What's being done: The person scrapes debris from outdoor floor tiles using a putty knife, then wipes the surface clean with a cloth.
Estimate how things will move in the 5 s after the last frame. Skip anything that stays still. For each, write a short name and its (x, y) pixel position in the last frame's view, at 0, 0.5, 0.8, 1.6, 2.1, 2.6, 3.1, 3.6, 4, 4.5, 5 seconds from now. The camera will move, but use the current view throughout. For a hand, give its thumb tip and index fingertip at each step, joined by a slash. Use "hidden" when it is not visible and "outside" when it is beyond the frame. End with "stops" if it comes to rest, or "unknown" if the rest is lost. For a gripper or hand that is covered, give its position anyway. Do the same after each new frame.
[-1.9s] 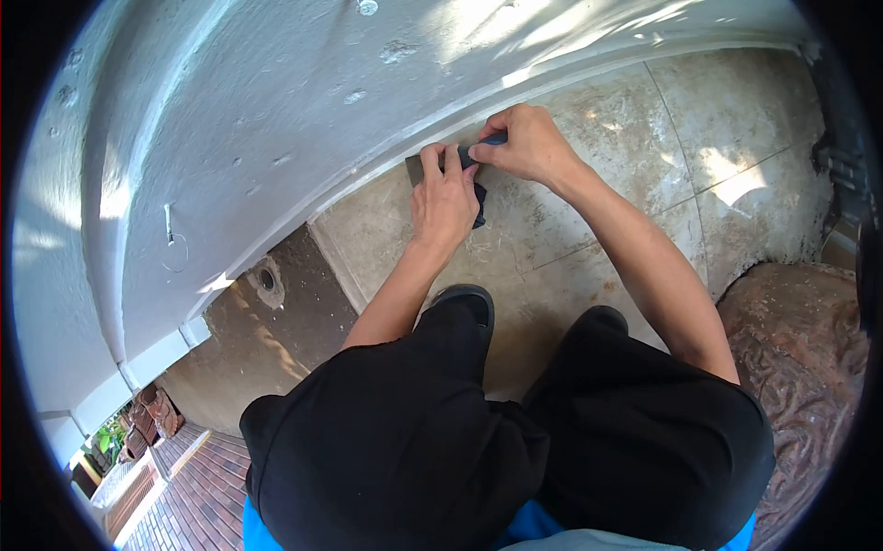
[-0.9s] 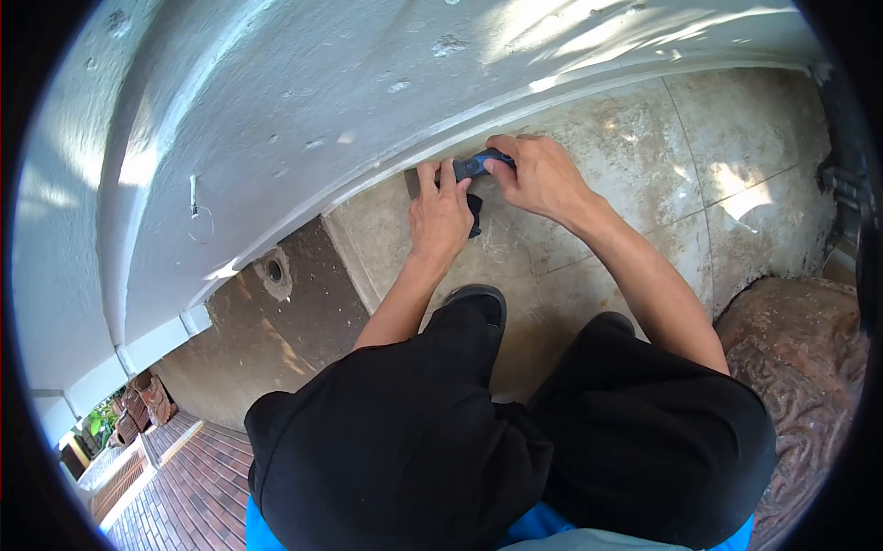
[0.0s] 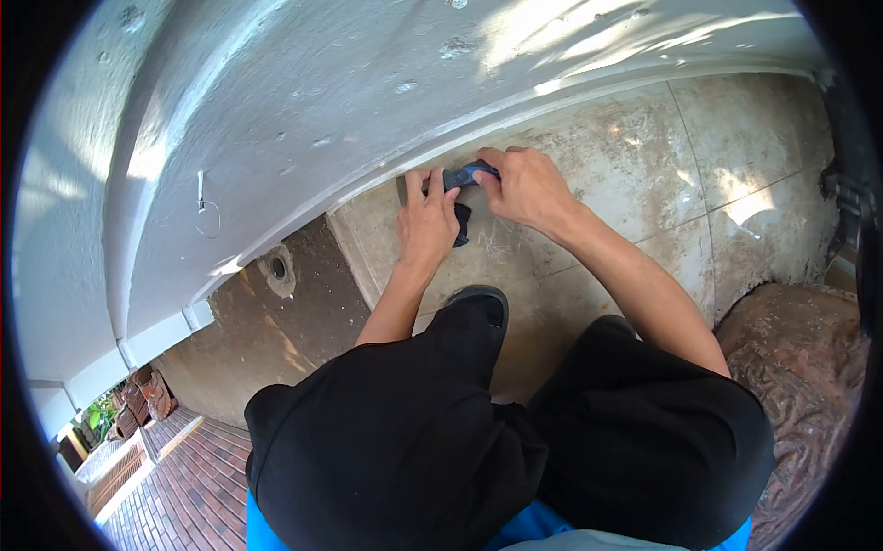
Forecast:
putty knife with blue and gray handle: (451, 179) (496, 180) (461, 181) (446, 186) (441, 182) (397, 189) (386, 202) (537, 222) (632, 184) (617, 199) (546, 253)
dark navy cloth: (461, 225) (498, 231) (465, 227) (447, 233) (445, 227) (406, 234) (402, 246) (512, 264) (506, 254) (526, 264) (558, 258)
left hand: (456, 189)/(441, 169) (499, 193)/(486, 164) (466, 192)/(457, 170) (449, 197)/(441, 175) (445, 194)/(436, 172) (399, 199)/(388, 180) (394, 212)/(383, 191) (532, 246)/(537, 204) (500, 234)/(506, 209) (526, 240)/(527, 219) (546, 236)/(558, 229)
right hand: (481, 176)/(486, 159) (521, 176)/(521, 156) (502, 190)/(500, 158) (526, 211)/(523, 188) (536, 216)/(536, 201) (538, 218)/(536, 205) (540, 218)/(540, 206) (561, 236)/(558, 215) (635, 223)/(628, 207) (625, 238)/(620, 222) (564, 290)/(560, 260)

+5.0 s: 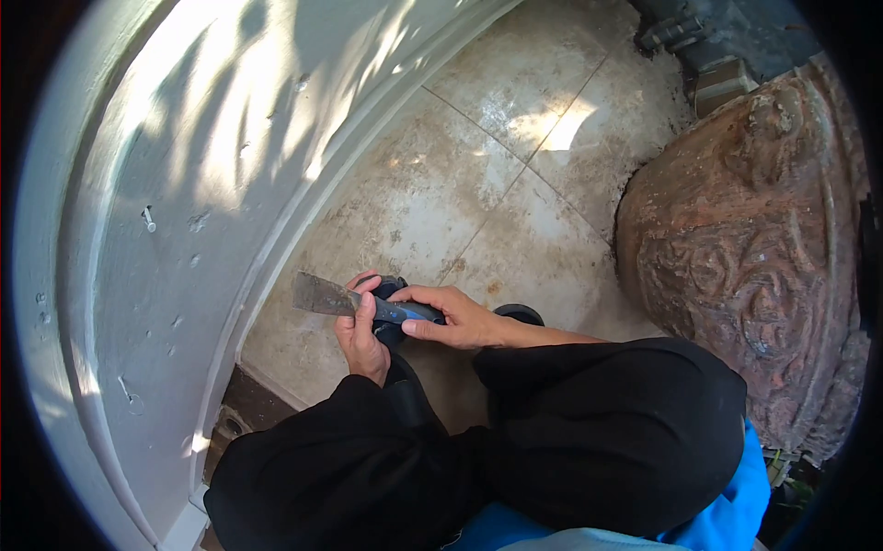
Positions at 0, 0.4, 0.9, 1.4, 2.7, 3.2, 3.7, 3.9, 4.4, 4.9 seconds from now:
putty knife with blue and gray handle: (373, 307) (372, 306) (434, 269) (504, 178) (577, 34) (550, 24) (548, 36) (523, 63) (511, 63) (565, 22)
dark navy cloth: (389, 303) (386, 293) (406, 319) (394, 317) (373, 334) (411, 310) (419, 311) (421, 307) (418, 313) (417, 316)
left hand: (366, 294)/(377, 281) (366, 298)/(383, 273) (440, 320)/(429, 292) (413, 285)/(420, 272) (412, 315)/(407, 301) (450, 307)/(434, 290) (456, 307)/(445, 287) (460, 305)/(448, 285) (455, 308)/(442, 286) (453, 310)/(439, 291)
right hand: (404, 327)/(392, 304) (400, 310)/(401, 292) (453, 304)/(465, 288) (510, 219)/(511, 179) (549, 41)/(568, 42) (523, 44)/(541, 38) (522, 56)/(537, 51) (507, 81)/(523, 77) (497, 85)/(517, 66) (538, 36)/(550, 35)

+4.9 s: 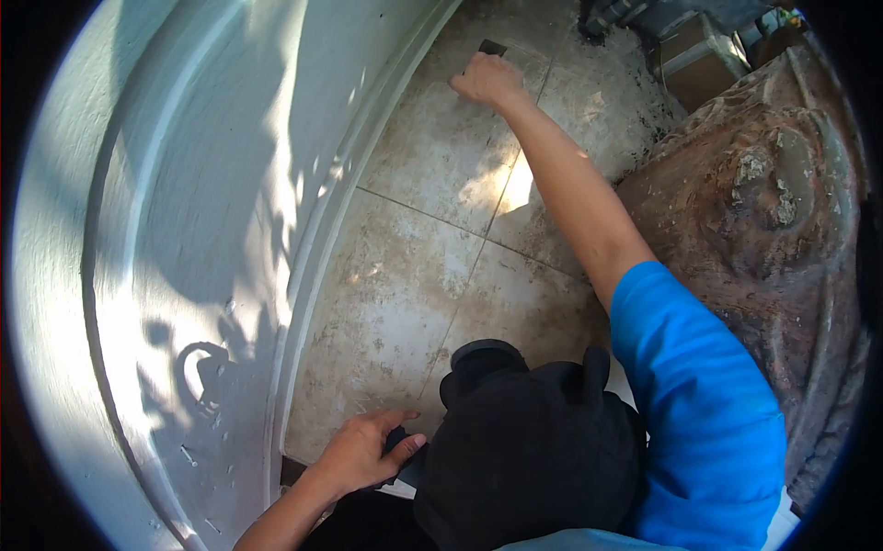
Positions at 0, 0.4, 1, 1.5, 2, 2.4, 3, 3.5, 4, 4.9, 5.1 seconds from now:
putty knife with blue and gray handle: (487, 52) (476, 43) (462, 35) (485, 18) (492, 16) (497, 19) (494, 18) (494, 16) (497, 18) (457, 120) (498, 58)
left hand: (423, 441)/(414, 416) (423, 437)/(414, 411) (422, 443)/(413, 415) (408, 448)/(398, 423) (402, 442)/(393, 420) (405, 436)/(395, 415) (408, 436)/(401, 413) (409, 438)/(400, 414) (414, 437)/(404, 414) (418, 434)/(408, 409) (417, 431)/(407, 407)
right hand: (460, 83)/(476, 71) (458, 76)/(476, 56) (444, 61)/(460, 47) (472, 41)/(487, 28) (488, 35)/(496, 31) (502, 38)/(506, 30) (503, 37)/(509, 34) (503, 32)/(511, 29) (501, 39)/(502, 22) (456, 150)/(469, 110) (488, 79)/(504, 62)

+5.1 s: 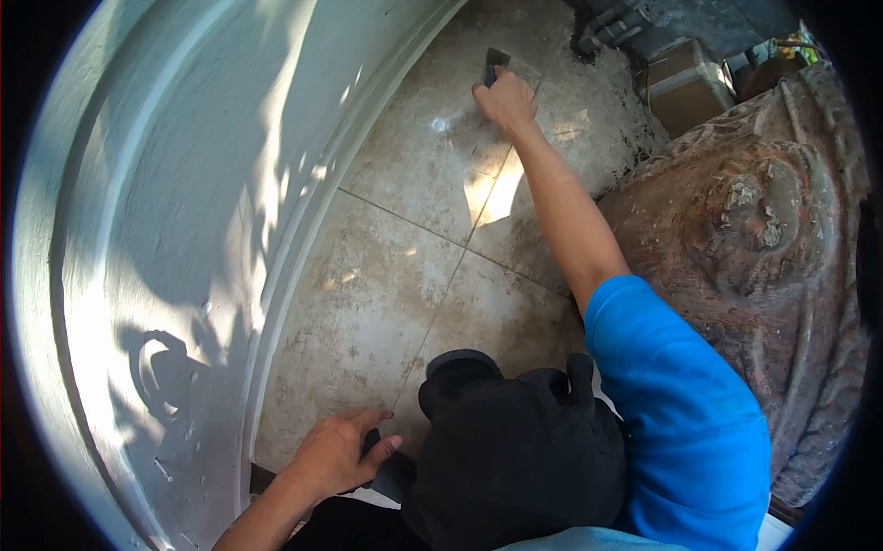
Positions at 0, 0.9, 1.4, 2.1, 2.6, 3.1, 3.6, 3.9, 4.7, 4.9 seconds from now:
putty knife with blue and gray handle: (493, 69) (513, 35) (466, 63) (474, 26) (458, 24) (478, 36) (473, 89) (539, 99) (409, 270) (401, 270)
dark navy cloth: (371, 446) (364, 445) (368, 447) (365, 449) (360, 444) (355, 445) (356, 446) (369, 458) (360, 465) (359, 470)
left hand: (400, 442)/(387, 418) (392, 439)/(378, 417) (396, 443)/(382, 418) (389, 443)/(375, 421) (385, 437)/(370, 418) (380, 441)/(363, 421) (385, 441)/(367, 415) (390, 453)/(376, 430) (392, 458)/(381, 429) (390, 463)/(378, 434)
right hand: (481, 89)/(498, 73) (499, 51)/(524, 35) (456, 87)/(472, 66) (460, 40)/(475, 26) (455, 33)/(469, 29) (473, 50)/(491, 44) (471, 112)/(489, 87) (515, 125)/(546, 109) (395, 326)/(405, 282) (375, 316)/(387, 284)

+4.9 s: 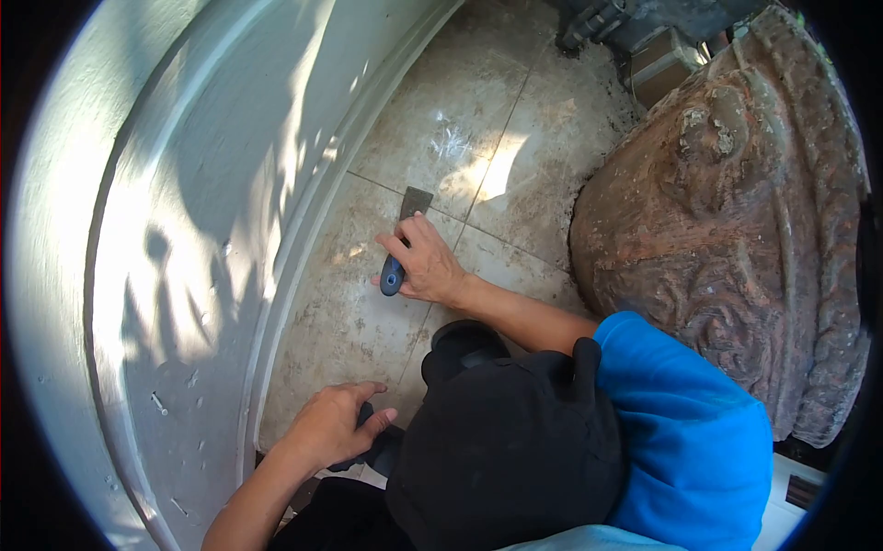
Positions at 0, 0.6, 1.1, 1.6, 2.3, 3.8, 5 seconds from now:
putty knife with blue and gray handle: (404, 234) (402, 236) (400, 215) (391, 261) (367, 319) (347, 239) (330, 283)
dark navy cloth: (362, 427) (360, 418) (352, 430) (353, 451) (351, 464) (335, 472) (339, 483)
left hand: (393, 416)/(382, 392) (390, 405)/(378, 383) (386, 411)/(373, 391) (385, 414)/(370, 394) (383, 416)/(368, 397) (367, 434)/(347, 434) (371, 444)/(349, 445)
right hand: (380, 279)/(392, 248) (374, 260)/(388, 237) (374, 247)/(384, 221) (383, 295)/(375, 253) (367, 337)/(349, 303) (354, 251)/(348, 241) (334, 295)/(323, 287)

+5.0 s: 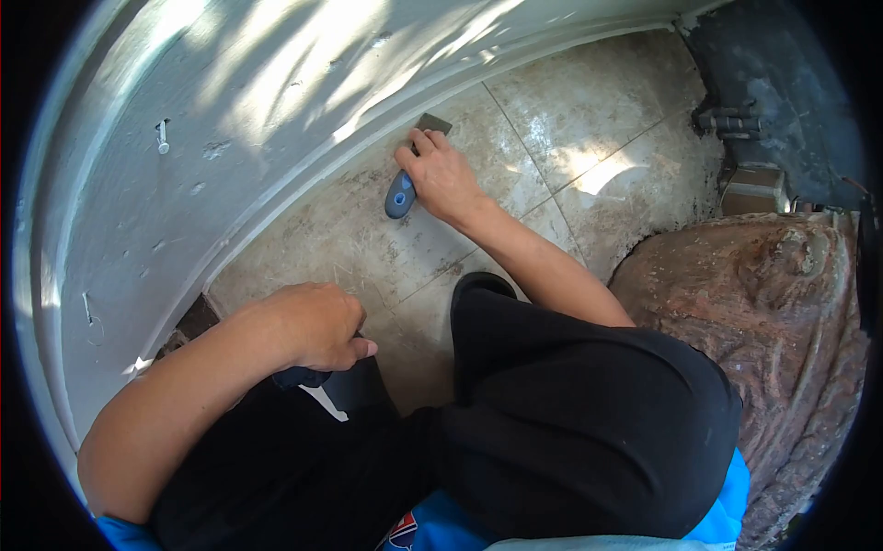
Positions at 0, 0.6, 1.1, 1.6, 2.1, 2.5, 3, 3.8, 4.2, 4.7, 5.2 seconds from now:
putty knife with blue and gray handle: (414, 163) (392, 194) (436, 145) (462, 121) (577, 81) (530, 96) (447, 155) (397, 194) (502, 105) (482, 106) (422, 121)
left hand: (368, 349)/(336, 338) (371, 348)/(344, 331) (368, 349)/(338, 335) (368, 349)/(336, 340) (361, 354)/(331, 345) (370, 346)/(337, 337) (374, 343)/(340, 332) (356, 356)/(332, 340) (353, 358)/(330, 341) (357, 356)/(334, 340) (361, 354)/(335, 337)
right hand: (409, 176)/(404, 162) (397, 194)/(391, 179) (438, 147)/(434, 134) (469, 125)/(465, 111) (575, 91)/(575, 75) (533, 102)/(526, 86) (454, 161)/(443, 145) (395, 209)/(387, 183) (490, 97)/(496, 93) (473, 97)/(477, 93) (411, 116)/(416, 109)

